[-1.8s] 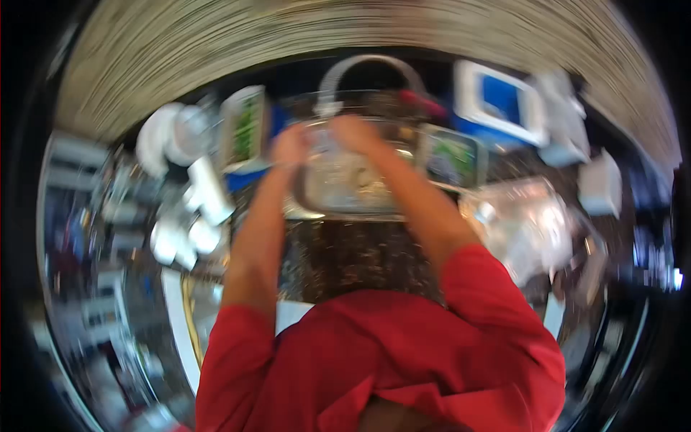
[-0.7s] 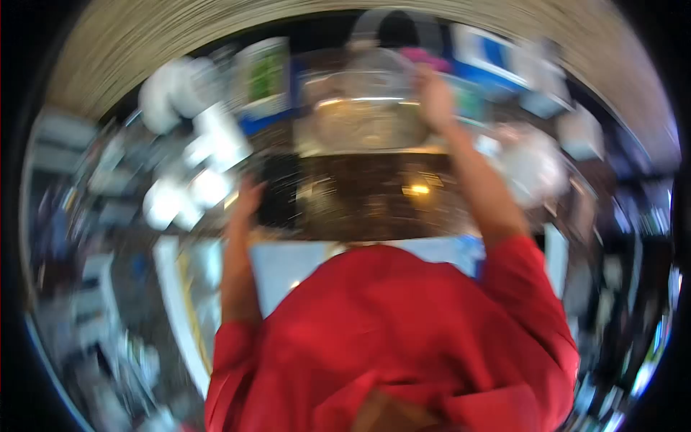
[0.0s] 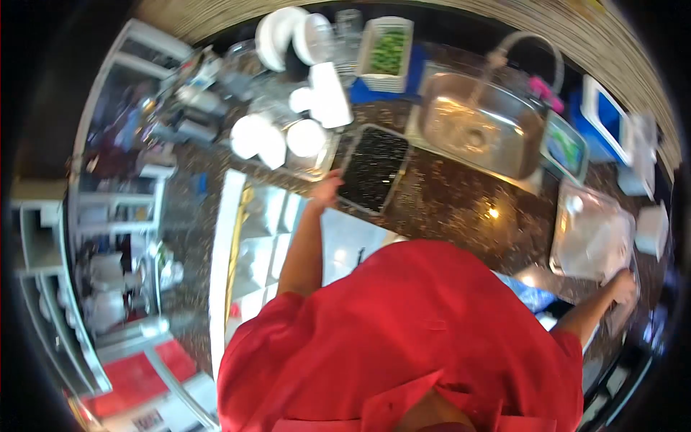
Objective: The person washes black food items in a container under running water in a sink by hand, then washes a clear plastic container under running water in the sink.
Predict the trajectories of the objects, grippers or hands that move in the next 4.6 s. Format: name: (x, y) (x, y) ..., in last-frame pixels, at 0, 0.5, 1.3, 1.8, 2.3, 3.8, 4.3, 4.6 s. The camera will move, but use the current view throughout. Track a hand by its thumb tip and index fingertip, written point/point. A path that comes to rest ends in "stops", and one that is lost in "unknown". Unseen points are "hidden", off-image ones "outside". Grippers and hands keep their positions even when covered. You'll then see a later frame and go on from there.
rectangular container of black food: (374, 170) (376, 165) (450, 127) (451, 121) (442, 126) (441, 122) (440, 125) (437, 128)
round metal sink strainer: (475, 138) (475, 138) (475, 138) (475, 138) (475, 138) (475, 138) (483, 113) (484, 107)
left hand: (337, 183)/(337, 174) (349, 200)/(346, 193) (408, 156)/(407, 138) (403, 161)/(407, 156) (402, 171)/(401, 158) (408, 168)/(404, 153) (405, 172)/(400, 157) (404, 174)/(398, 156)
right hand: (623, 254)/(625, 263) (407, 141)/(407, 133) (472, 116)/(465, 113) (483, 113)/(479, 113) (469, 101)/(467, 106) (484, 138)/(490, 137) (480, 124)/(483, 121) (487, 128)/(485, 123)

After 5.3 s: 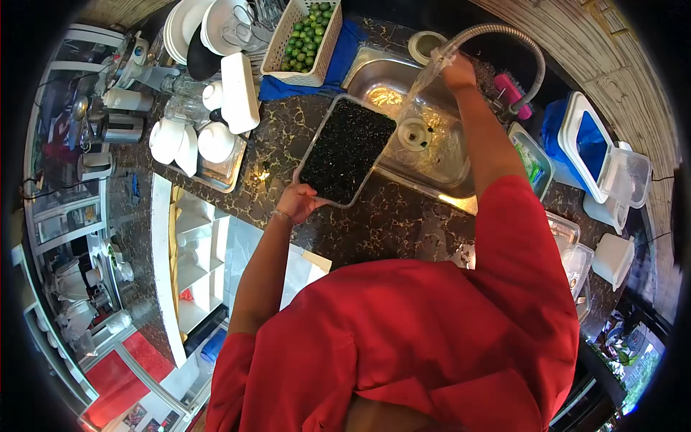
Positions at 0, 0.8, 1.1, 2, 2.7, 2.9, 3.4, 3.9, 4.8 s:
left hand: (313, 189)/(312, 191) (315, 188)/(319, 178) (315, 187)/(321, 179) (315, 186)/(322, 173) (315, 186)/(322, 168) (314, 186)/(320, 169) (315, 186)/(324, 172) (316, 184)/(314, 182) (320, 182)/(322, 152)
right hand: (442, 59)/(443, 52) (362, 115)/(368, 107) (358, 155)/(352, 124) (392, 67)/(400, 75) (405, 75)/(404, 81) (413, 84)/(405, 91) (403, 94)/(397, 95) (379, 88)/(382, 87) (381, 76)/(382, 86)

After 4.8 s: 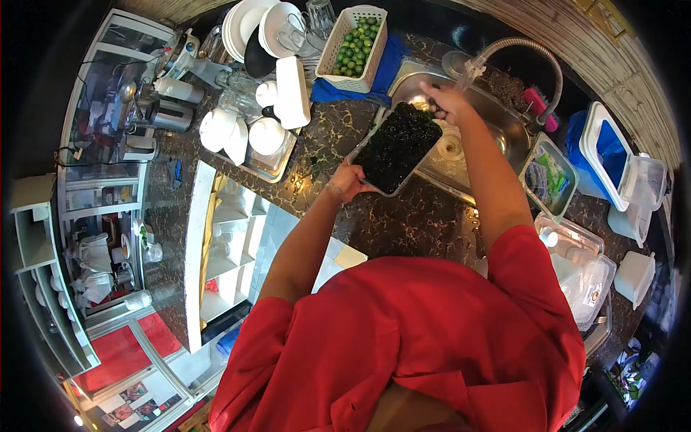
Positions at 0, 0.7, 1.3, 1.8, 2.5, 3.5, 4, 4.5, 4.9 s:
right hand: (422, 85)/(423, 94) (407, 108)/(411, 99) (394, 135)/(392, 124) (440, 95)/(444, 96) (427, 103)/(431, 99) (436, 81)/(435, 93) (413, 108)/(415, 100) (390, 134)/(388, 122) (433, 85)/(432, 95)

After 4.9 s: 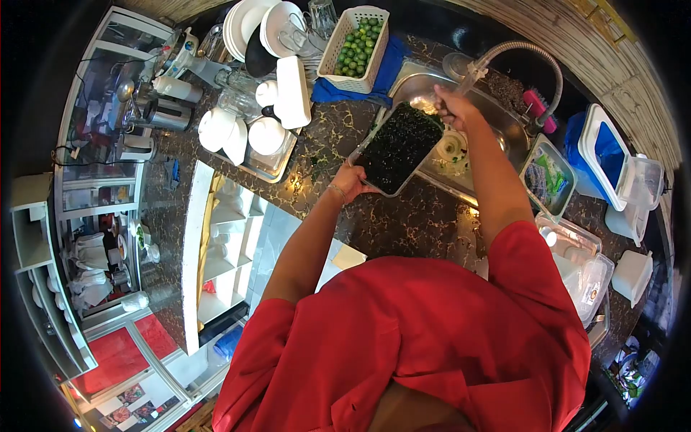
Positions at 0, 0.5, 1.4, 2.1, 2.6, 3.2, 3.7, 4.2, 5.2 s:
right hand: (435, 86)/(433, 96) (436, 89)/(443, 94) (408, 124)/(404, 119) (443, 91)/(449, 96) (403, 153)/(403, 123) (409, 139)/(406, 130) (439, 97)/(440, 101) (434, 96)/(439, 92) (430, 90)/(426, 96)

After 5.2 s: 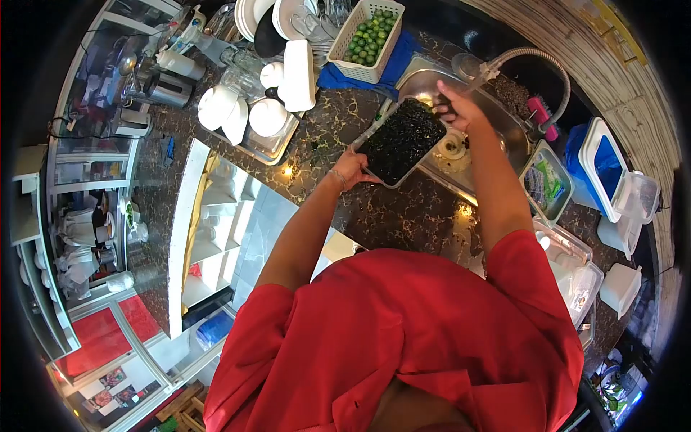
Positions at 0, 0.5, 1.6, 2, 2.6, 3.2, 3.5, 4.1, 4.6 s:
right hand: (439, 85)/(434, 91) (449, 89)/(452, 98) (423, 99)/(420, 100) (448, 88)/(452, 93) (416, 112)/(419, 99) (398, 133)/(400, 116) (425, 93)/(418, 100) (451, 83)/(457, 90) (427, 104)/(430, 96)

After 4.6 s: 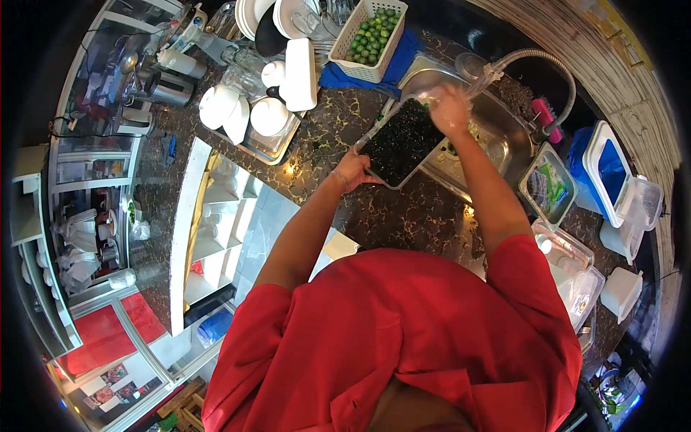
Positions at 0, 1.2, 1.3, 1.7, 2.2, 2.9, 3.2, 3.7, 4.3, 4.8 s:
right hand: (430, 104)/(433, 97) (456, 86)/(458, 97) (455, 87)/(462, 92) (456, 92)/(462, 96) (399, 144)/(401, 115) (447, 83)/(443, 91) (460, 85)/(462, 93) (456, 87)/(457, 93) (446, 86)/(440, 88) (409, 120)/(414, 103)

